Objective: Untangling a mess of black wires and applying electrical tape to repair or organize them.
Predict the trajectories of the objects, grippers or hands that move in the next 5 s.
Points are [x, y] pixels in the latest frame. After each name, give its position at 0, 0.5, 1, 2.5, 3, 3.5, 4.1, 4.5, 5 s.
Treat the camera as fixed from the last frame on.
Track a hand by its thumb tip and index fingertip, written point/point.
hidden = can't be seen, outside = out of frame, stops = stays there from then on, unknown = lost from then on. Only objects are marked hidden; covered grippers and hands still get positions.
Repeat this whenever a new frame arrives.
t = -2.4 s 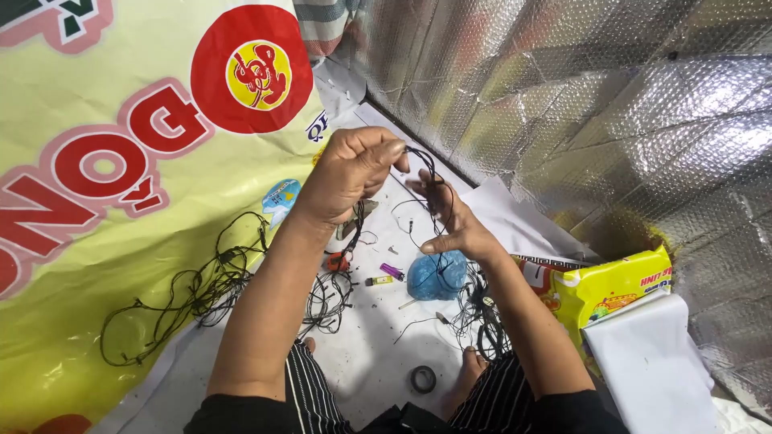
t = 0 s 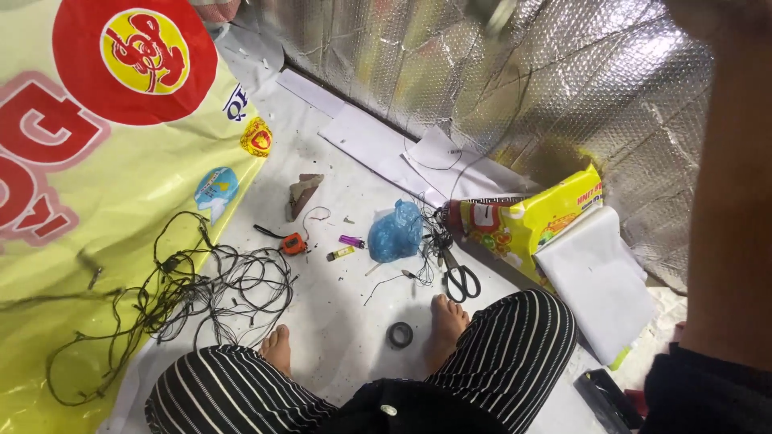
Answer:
tangled black string-light wires: hidden hidden [104, 135] [314, 154] [312, 124] [340, 165] [350, 172] [337, 138] [326, 110]

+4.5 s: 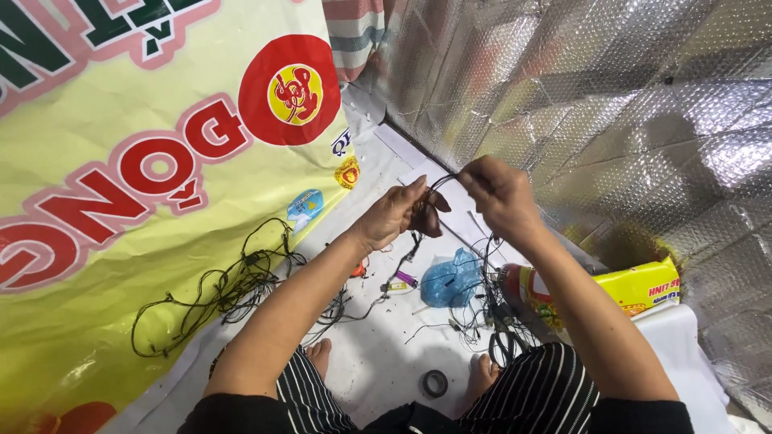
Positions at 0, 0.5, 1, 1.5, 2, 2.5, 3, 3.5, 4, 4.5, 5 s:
tangled black string-light wires: [437, 183] [435, 160] [434, 131] [437, 107] [444, 127] [449, 134] [422, 139] [373, 140] [373, 168] [427, 173] [445, 218]
left hand: [423, 179]/[444, 205] [406, 153]/[407, 166] [389, 110]/[372, 128] [356, 73]/[333, 99] [381, 82]/[365, 105] [416, 94]/[395, 117] [388, 96]/[371, 117] [311, 90]/[302, 115] [281, 131]/[282, 144] [320, 149]/[315, 164] [385, 199]/[387, 207]
right hand: [464, 177]/[462, 175] [476, 170]/[474, 165] [489, 187]/[483, 176] [541, 168]/[527, 140] [528, 214]/[506, 183] [476, 223]/[454, 182] [436, 218]/[428, 204] [448, 243]/[429, 179] [493, 204]/[486, 209] [558, 198]/[551, 199] [533, 238]/[526, 237]

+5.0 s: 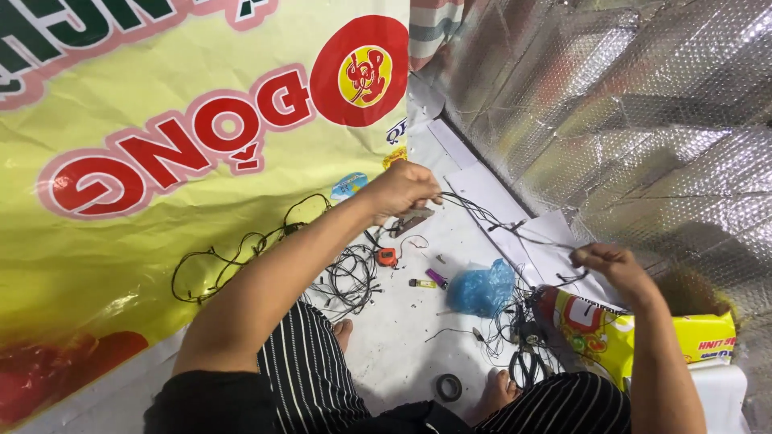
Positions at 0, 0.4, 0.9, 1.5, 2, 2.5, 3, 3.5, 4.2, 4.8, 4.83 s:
tangled black string-light wires: [492, 221] [490, 215] [472, 200] [460, 216] [477, 188] [487, 176] [462, 184] [448, 210] [464, 215] [460, 203] [463, 202]
left hand: [438, 190]/[438, 199] [479, 206]/[476, 208] [460, 196]/[457, 197] [423, 151]/[436, 165] [466, 167]/[487, 179] [476, 170]/[480, 181] [434, 172]/[435, 182] [413, 202]/[415, 218] [454, 210]/[457, 217] [429, 199]/[430, 208] [432, 198]/[432, 208]
right hand: [579, 256]/[571, 254] [514, 222]/[514, 200] [487, 211]/[482, 209] [493, 201]/[489, 199] [506, 184]/[501, 184] [502, 186]/[499, 184] [501, 195]/[495, 198] [492, 215]/[484, 208] [471, 231]/[468, 212] [505, 214]/[498, 215] [507, 210]/[502, 212]

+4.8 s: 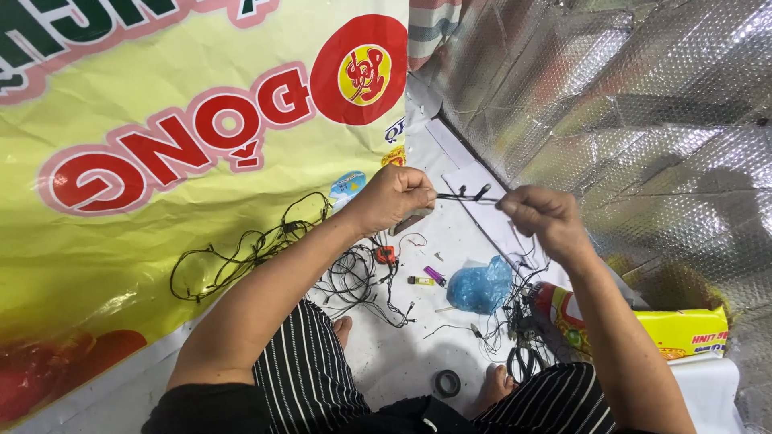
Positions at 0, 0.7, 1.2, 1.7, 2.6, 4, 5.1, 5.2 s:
tangled black string-light wires: [464, 198] [480, 178] [491, 169] [496, 179] [481, 196] [451, 193] [442, 209] [449, 211]
left hand: [434, 193]/[434, 203] [424, 203]/[440, 240] [413, 197]/[439, 235] [412, 196]/[436, 204] [439, 175]/[439, 187] [434, 186]/[428, 204] [433, 205]/[437, 222] [439, 205]/[442, 221]
right hand: [507, 206]/[502, 207] [557, 170]/[550, 174] [588, 164]/[582, 164] [594, 169]/[590, 170] [539, 233]/[532, 235] [464, 206]/[460, 197] [453, 214]/[451, 213] [459, 215]/[458, 212]

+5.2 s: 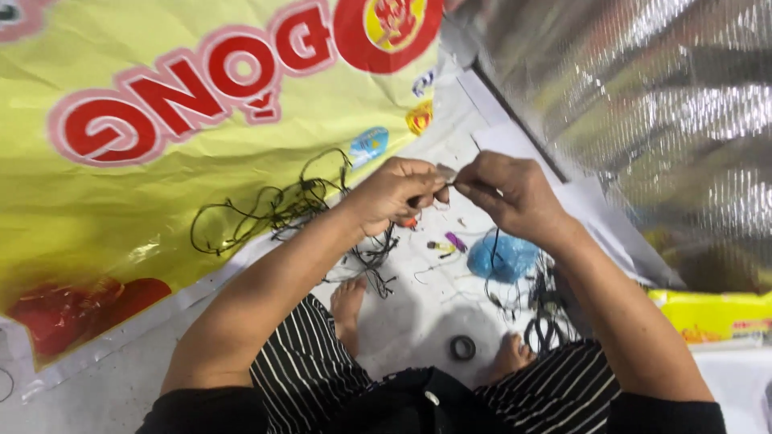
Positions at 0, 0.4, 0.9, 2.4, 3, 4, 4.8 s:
tangled black string-light wires: [450, 184] [472, 189] [462, 160] [437, 185] [454, 193] [418, 275] [419, 273]
black electrical tape roll: [462, 348] [462, 348] [465, 354] [461, 236] [463, 229] [463, 256] [463, 253]
left hand: [440, 178]/[444, 196] [462, 188]/[465, 200] [434, 161]/[440, 169] [425, 179]/[433, 172] [464, 221]/[469, 200] [467, 246]/[479, 234] [469, 245]/[479, 233]
right hand: [459, 189]/[459, 186] [482, 196]/[480, 186] [467, 361]/[465, 346] [480, 258]/[480, 246] [461, 261]/[472, 253] [492, 258]/[490, 253] [491, 263]/[502, 275]

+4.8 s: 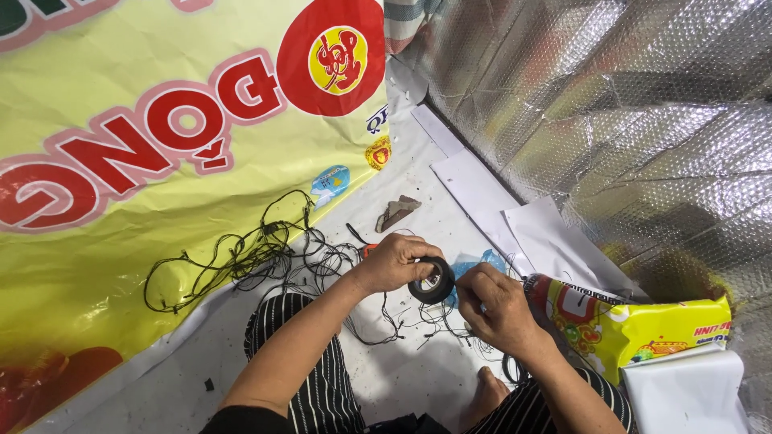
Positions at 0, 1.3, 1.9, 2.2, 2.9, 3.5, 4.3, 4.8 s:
tangled black string-light wires: [388, 301] [406, 308] [428, 257] [438, 292] [437, 288] [443, 267] [469, 250] [462, 252]
black electrical tape roll: [431, 280] [436, 285] [446, 282] [449, 273] [445, 263] [449, 244] [456, 238] [449, 236]
left hand: [436, 271]/[444, 259] [433, 280]/[442, 275] [436, 248]/[435, 242] [456, 280]/[450, 274] [452, 273]/[442, 272] [455, 260]/[452, 253] [464, 250]/[457, 242] [465, 259]/[457, 255]
right hand: [457, 289]/[468, 300] [460, 289]/[459, 280] [464, 272]/[466, 274] [464, 267]/[465, 268] [460, 266]/[459, 266] [463, 249]/[464, 251] [476, 241]/[474, 243] [478, 242]/[477, 241]

